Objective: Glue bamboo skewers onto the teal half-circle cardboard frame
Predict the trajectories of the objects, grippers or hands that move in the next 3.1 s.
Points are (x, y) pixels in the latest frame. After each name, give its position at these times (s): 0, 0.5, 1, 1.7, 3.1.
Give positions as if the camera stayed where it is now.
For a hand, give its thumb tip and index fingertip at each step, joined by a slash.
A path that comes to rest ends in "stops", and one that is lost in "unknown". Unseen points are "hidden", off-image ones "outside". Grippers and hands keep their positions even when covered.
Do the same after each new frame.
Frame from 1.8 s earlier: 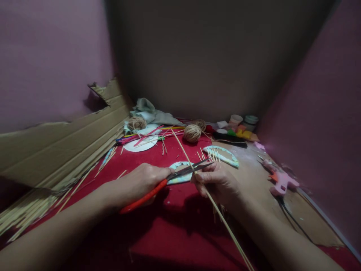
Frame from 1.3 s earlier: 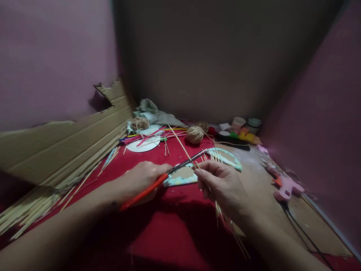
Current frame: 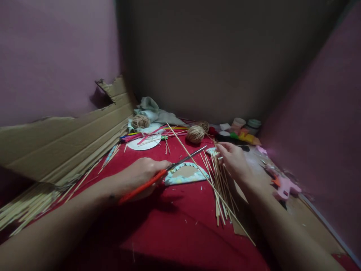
red and yellow scissors: (166, 171) (167, 175) (168, 174) (155, 158) (156, 165)
long bamboo skewer: (205, 177) (197, 167) (199, 171) (221, 172) (196, 192)
left hand: (164, 176)/(163, 182) (164, 180)/(164, 183) (167, 179)/(174, 178) (161, 164)/(155, 162) (180, 163)/(177, 171)
right hand: (216, 146)/(215, 148) (194, 168)/(192, 181) (195, 166)/(191, 171) (209, 155)/(207, 157) (186, 179)/(179, 183)

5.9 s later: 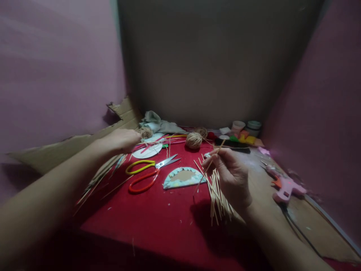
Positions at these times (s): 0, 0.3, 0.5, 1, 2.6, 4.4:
red and yellow scissors: (153, 168) (153, 168) (153, 168) (153, 168) (153, 168) (178, 173)
short bamboo skewer piece: (210, 163) (209, 164) (208, 162) (205, 159) (196, 167) (224, 212)
long bamboo skewer: hidden (119, 124) (160, 106) (213, 114) (207, 135) (215, 185)
right hand: (212, 155)/(210, 158) (208, 158)/(207, 160) (205, 161)/(205, 164) (202, 165)/(200, 167) (197, 147)/(194, 146) (211, 172)/(205, 172)

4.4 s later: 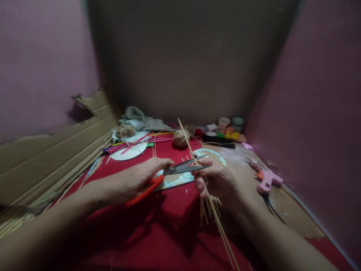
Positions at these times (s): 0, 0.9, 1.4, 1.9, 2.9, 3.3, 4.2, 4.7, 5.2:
red and yellow scissors: (164, 175) (162, 178) (156, 178) (154, 176) (149, 171) (151, 172) stops
short bamboo skewer piece: (215, 215) (210, 214) (204, 210) (197, 213) hidden hidden hidden hidden hidden
long bamboo skewer: (205, 186) (196, 186) (191, 184) (190, 185) (182, 168) (180, 172) (178, 171) stops
left hand: (165, 181)/(174, 168) (164, 189)/(176, 179) (158, 192)/(174, 180) unknown
right hand: (200, 172)/(194, 172) (189, 174)/(187, 182) (183, 172)/(181, 180) (181, 165)/(179, 171) (176, 168)/(173, 172) (171, 169)/(171, 175) (173, 171)/(169, 173) (174, 169)/(178, 174) (168, 163)/(175, 169)

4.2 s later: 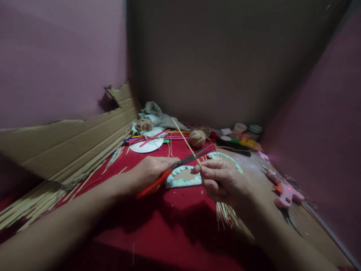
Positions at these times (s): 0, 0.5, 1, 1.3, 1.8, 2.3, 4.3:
red and yellow scissors: (171, 169) (171, 170) (171, 170) (171, 171) (171, 173) (155, 156) (155, 161)
long bamboo skewer: (204, 171) (203, 170) (201, 170) (202, 171) (203, 172) (213, 175) hidden
left hand: (171, 176)/(182, 168) (164, 176)/(168, 178) (161, 176)/(169, 178) (172, 177)/(182, 171) (162, 178)/(168, 181) (157, 160)/(151, 157) unknown
right hand: (200, 170)/(193, 171) (197, 168)/(201, 173) (194, 161)/(198, 168) (196, 163)/(197, 170) (196, 168)/(198, 172) (204, 160)/(204, 166) (212, 164)/(211, 165)

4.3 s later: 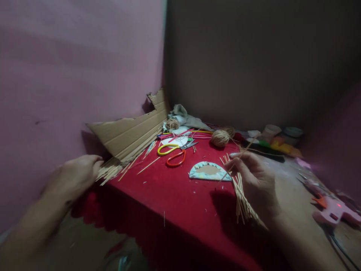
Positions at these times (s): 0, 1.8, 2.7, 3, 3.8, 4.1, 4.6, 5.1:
short bamboo skewer piece: (236, 161) (239, 161) (240, 158) (238, 156) (242, 152) (238, 150) (231, 161) (238, 151)
small bunch of bamboo skewers: (116, 167) (116, 74) (186, 131) (188, 134) stops
long bamboo skewer: hidden hidden hidden (230, 105) (264, 114) (250, 123) (245, 125) (238, 125)
right hand: (233, 158)/(232, 160) (235, 159)/(234, 164) (237, 158)/(234, 163) (233, 157)/(233, 159) (231, 161)/(231, 159) (228, 163)/(226, 160) (230, 158)/(226, 156) (234, 146)/(234, 146)

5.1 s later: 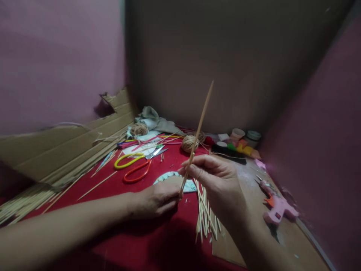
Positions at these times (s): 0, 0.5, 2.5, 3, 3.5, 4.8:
red and yellow scissors: (143, 160) (143, 160) hidden hidden (149, 178) (150, 175)
short bamboo skewer piece: (187, 173) (187, 215) (193, 228) (190, 228) (192, 236) hidden
long bamboo skewer: (197, 138) (201, 168) (187, 194) (182, 193) (181, 187) (176, 178)
left hand: (178, 198)/(181, 203) (168, 176)/(167, 178) unknown
right hand: (183, 167)/(184, 166) (195, 159)/(198, 161) (184, 189)/(181, 188) (179, 190)/(179, 191) (184, 178)/(187, 180) (170, 174)/(169, 184)

